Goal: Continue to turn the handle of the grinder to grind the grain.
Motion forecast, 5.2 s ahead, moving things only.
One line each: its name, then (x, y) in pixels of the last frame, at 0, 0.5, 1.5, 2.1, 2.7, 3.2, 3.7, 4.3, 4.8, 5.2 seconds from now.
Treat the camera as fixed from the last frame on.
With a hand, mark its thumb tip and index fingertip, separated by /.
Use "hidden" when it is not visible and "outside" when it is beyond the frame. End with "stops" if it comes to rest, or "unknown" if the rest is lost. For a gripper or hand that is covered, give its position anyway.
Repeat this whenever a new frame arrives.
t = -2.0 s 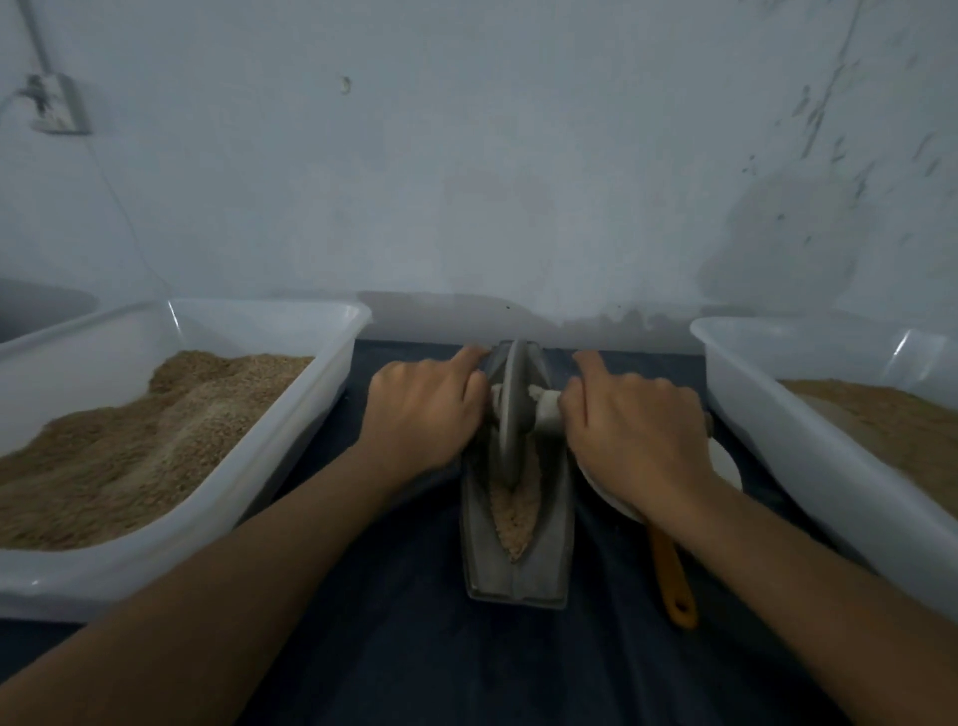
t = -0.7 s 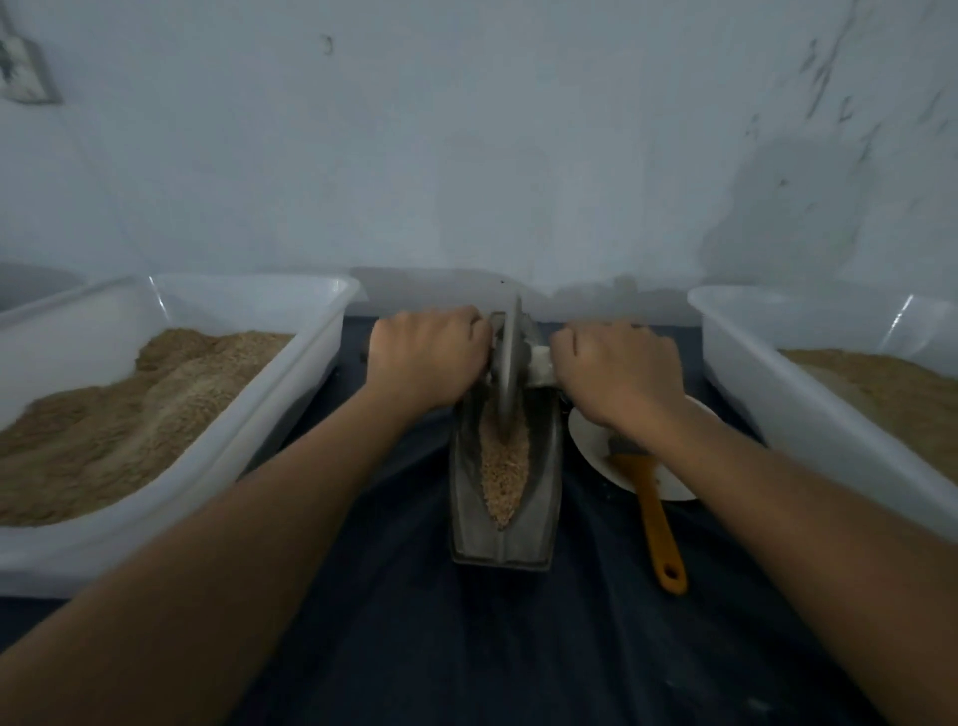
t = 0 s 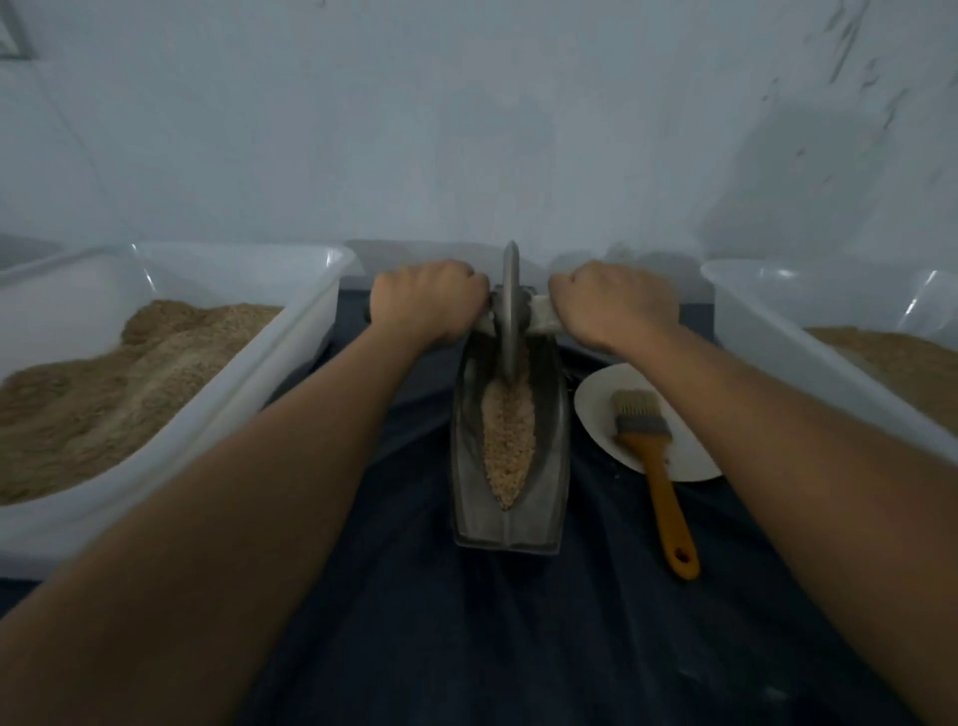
metal grinding wheel with wrapped wooden handles: (510, 311) (512, 365) (511, 346) (509, 371) (509, 321) (499, 376) (502, 335) (513, 334) (512, 378) (512, 338)
left hand: (468, 280)/(462, 294) (467, 308)/(473, 302) (467, 308)/(446, 331) (455, 330)/(434, 362) (464, 287)/(445, 313) (443, 331)/(431, 365) (450, 299)/(436, 333) (460, 299)/(444, 327) (442, 335)/(430, 372) (446, 303)/(435, 339)
right hand: (565, 274)/(583, 314) (590, 332)/(611, 374) (574, 305)/(600, 352) (589, 338)/(612, 390) (564, 290)/(582, 320) (591, 333)/(614, 388) (561, 286)/(587, 329) (570, 296)/(598, 341) (597, 351)/(613, 393) (577, 303)/(602, 350)

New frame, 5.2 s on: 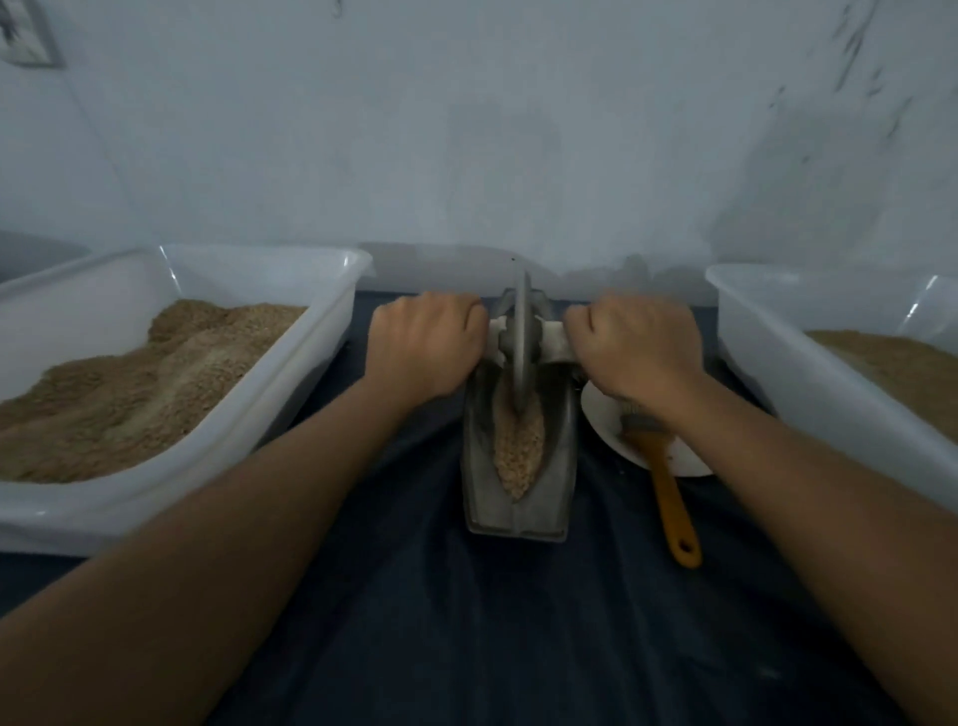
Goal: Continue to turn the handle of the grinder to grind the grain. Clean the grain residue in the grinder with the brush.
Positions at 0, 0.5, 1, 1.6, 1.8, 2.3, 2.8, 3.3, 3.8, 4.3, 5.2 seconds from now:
metal grinding wheel with wrapped wooden handles: (522, 338) (515, 366) (515, 363) (455, 325) (441, 321) (443, 319) (418, 304) stops
orange-handled brush: (662, 473) (662, 473) (662, 473) (677, 453) (699, 374) (565, 268) (565, 323) (554, 306) (555, 288) (594, 320) (574, 351)
left hand: (460, 305)/(449, 338) (458, 328)/(444, 359) (452, 314)/(432, 366) (390, 314)/(398, 372) (388, 325)/(393, 368) (388, 322)/(398, 367) (376, 312)/(400, 358) (377, 319)/(400, 355) (375, 313)/(400, 356) (369, 317)/(397, 351) (384, 332)/(403, 357)
right hand: (585, 305)/(609, 351) (583, 330)/(605, 370) (671, 446)/(674, 452) (693, 474)/(648, 445) (689, 373)/(677, 372) (563, 254)/(578, 273) (572, 284)/(592, 329) (560, 268)/(571, 311) (552, 255)/(564, 289) (620, 223)/(627, 307) (596, 248)/(599, 335)

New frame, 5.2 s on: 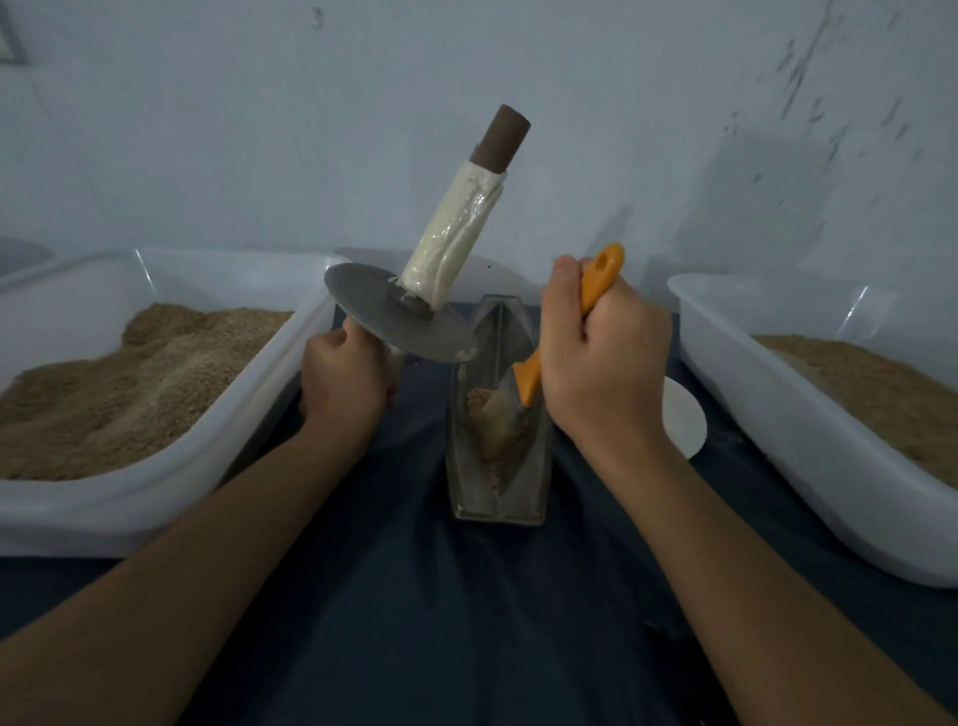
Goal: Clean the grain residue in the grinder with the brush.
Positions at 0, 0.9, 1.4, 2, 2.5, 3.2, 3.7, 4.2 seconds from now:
metal grinding wheel with wrapped wooden handles: (403, 310) (409, 315) (412, 316) (415, 320) (417, 320) (417, 320) (420, 321) (424, 324)
orange-handled brush: (549, 352) (548, 369) (551, 351) (576, 332) (564, 330) (550, 352) (553, 354) (559, 352)
right hand: (568, 259)/(572, 337) (552, 280)/(570, 360) (559, 286)/(573, 354) (597, 262)/(599, 332) (569, 283)/(586, 345) (564, 291)/(585, 360) (570, 285)/(595, 353) (569, 279)/(596, 347)

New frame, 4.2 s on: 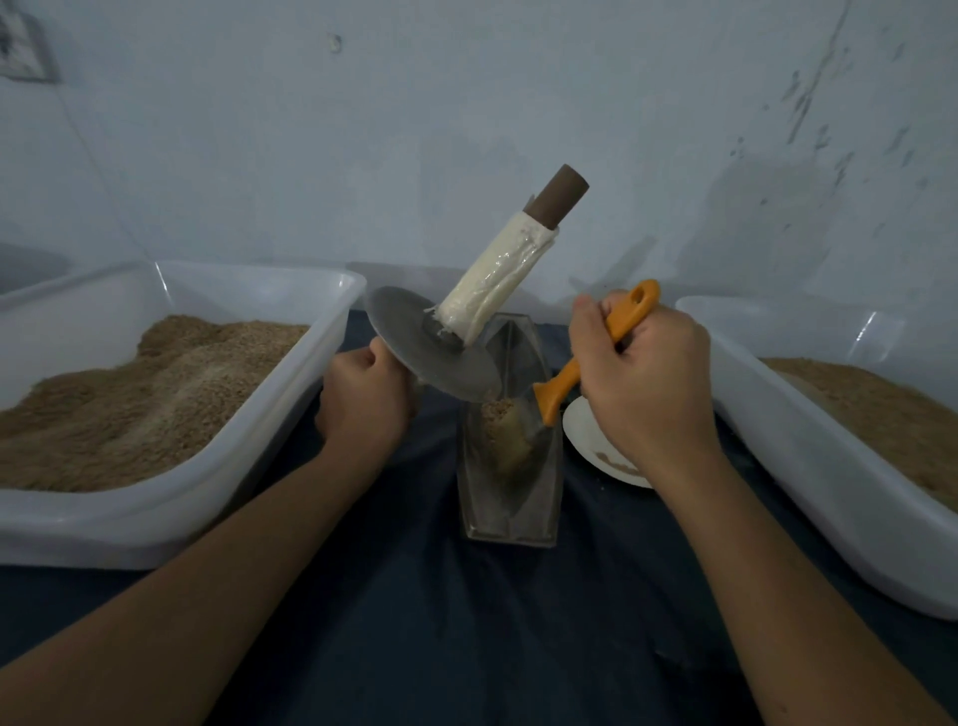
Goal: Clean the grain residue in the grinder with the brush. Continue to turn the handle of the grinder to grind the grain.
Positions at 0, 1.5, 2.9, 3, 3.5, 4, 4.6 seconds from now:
metal grinding wheel with wrapped wooden handles: (436, 341) (434, 339) (456, 343) (461, 349) (494, 382) (503, 350) (508, 367)
orange-handled brush: (572, 373) (594, 347) (645, 478) stops
left hand: (390, 347)/(398, 376) (389, 345)/(399, 377) (397, 325)/(411, 386) (404, 326)/(412, 389) (442, 330)/(421, 389) (462, 330)/(444, 332) (459, 344)/(448, 350)
right hand: (583, 302)/(608, 369) (618, 285)/(627, 356) (683, 524)/(623, 497) (686, 505)/(618, 479) (585, 400)/(574, 379) (567, 373)/(571, 364) (571, 391)/(583, 380)

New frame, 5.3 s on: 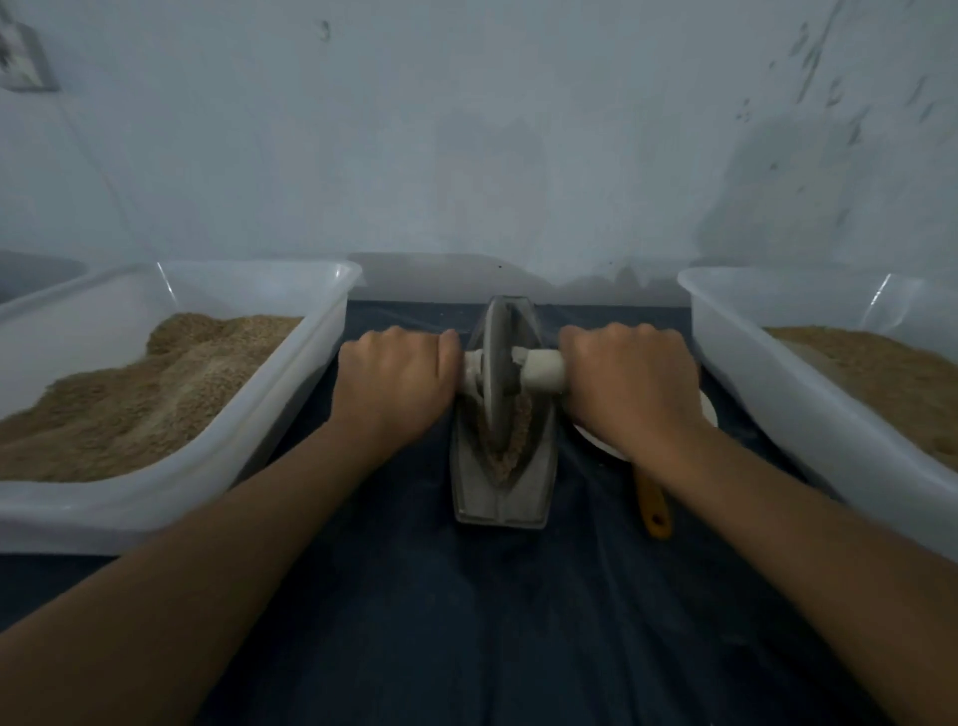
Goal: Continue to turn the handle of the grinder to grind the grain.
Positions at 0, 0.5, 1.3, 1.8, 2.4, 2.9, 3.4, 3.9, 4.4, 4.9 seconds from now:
metal grinding wheel with wrapped wooden handles: (497, 371) (507, 345) (505, 346) (515, 350) (499, 378) (514, 327) (503, 364) (513, 353) (508, 335) (504, 375)
left hand: (432, 347)/(425, 369) (454, 319)/(442, 334) (449, 321)/(436, 336) (452, 323)/(434, 340) (431, 354)/(421, 383) (455, 303)/(454, 317) (445, 331)/(434, 349) (463, 311)/(444, 331) (456, 310)/(444, 319) (446, 349)/(428, 376)
right hand: (583, 381)/(593, 372) (567, 367)/(580, 360) (571, 361)/(575, 348) (573, 369)/(582, 358) (596, 390)/(600, 380) (566, 361)/(573, 351) (577, 384)/(589, 368) (567, 377)/(584, 363) (567, 361)/(575, 349) (587, 387)/(595, 376)

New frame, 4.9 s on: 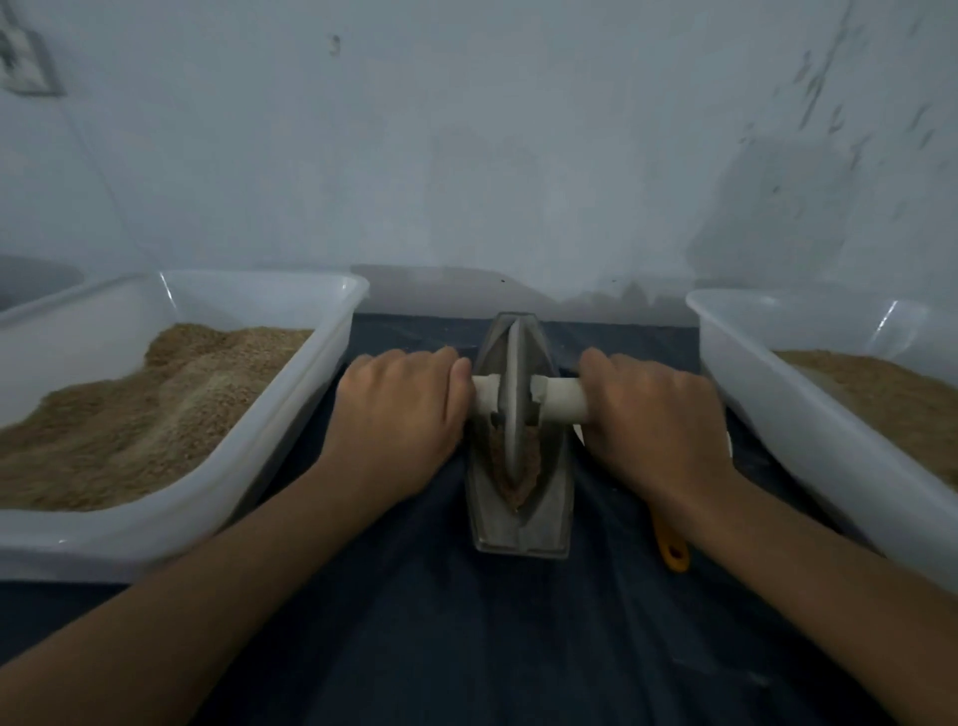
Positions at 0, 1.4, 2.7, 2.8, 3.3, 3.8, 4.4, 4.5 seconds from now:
metal grinding wheel with wrapped wooden handles: (516, 398) (531, 345) (512, 393) (517, 375) (513, 379) (521, 342) (514, 396) (516, 385)
left hand: (458, 372)/(439, 398) (482, 300)/(466, 310) (445, 374)/(433, 399) (443, 354)/(439, 370) (449, 361)/(441, 381) (476, 307)/(459, 324) (453, 375)/(439, 396) (439, 369)/(432, 386)
right hand: (599, 411)/(609, 401) (570, 389)/(579, 379) (602, 397)/(608, 395) (583, 390)/(592, 381) (594, 396)/(597, 385) (578, 384)/(582, 372) (606, 398)/(612, 399) (589, 393)/(599, 389)

